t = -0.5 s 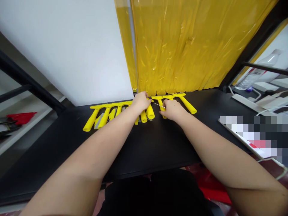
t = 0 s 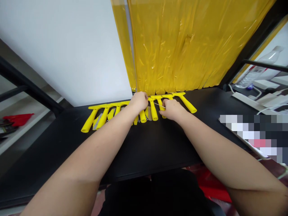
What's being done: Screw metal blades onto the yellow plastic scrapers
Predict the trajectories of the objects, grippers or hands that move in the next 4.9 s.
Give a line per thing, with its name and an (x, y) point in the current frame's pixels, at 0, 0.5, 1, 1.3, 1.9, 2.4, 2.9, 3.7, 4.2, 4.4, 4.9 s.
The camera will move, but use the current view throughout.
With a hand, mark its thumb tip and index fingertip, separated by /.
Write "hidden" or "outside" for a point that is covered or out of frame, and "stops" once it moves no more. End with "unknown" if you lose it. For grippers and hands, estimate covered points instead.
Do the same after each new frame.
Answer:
yellow plastic scraper: (142, 113) (142, 113) (142, 113) (142, 113) (142, 113) (134, 107) (133, 93) (157, 98) (155, 99) stops
small metal screwdriver: (159, 105) (155, 104) (155, 109) (154, 110) (155, 109) (156, 109) (155, 98) (162, 91) stops
yellow plastic scraper: (90, 118) (90, 118) (90, 118) (90, 118) (90, 118) (90, 118) (90, 118) (90, 113) (90, 110) (89, 109) (86, 116)
yellow plastic scraper: (117, 111) (117, 111) (117, 111) (117, 111) (117, 111) (117, 111) (117, 111) (117, 111) (117, 111) (117, 111) (115, 117)
left hand: (145, 101)/(147, 100) (148, 120)/(149, 116) (147, 122)/(149, 120) (147, 122)/(149, 120) (146, 122)/(146, 120) (146, 121)/(146, 121) (146, 115)/(147, 113) (113, 106)/(109, 99) (108, 114)/(108, 107) (107, 114)/(106, 107) (117, 114)/(118, 103)
right hand: (161, 112)/(163, 107) (152, 113)/(157, 110) (153, 118)/(155, 114) (153, 118)/(155, 114) (153, 118)/(154, 112) (153, 117)/(156, 113) (150, 107)/(152, 103) (159, 100)/(163, 99) (158, 103)/(161, 101) stops

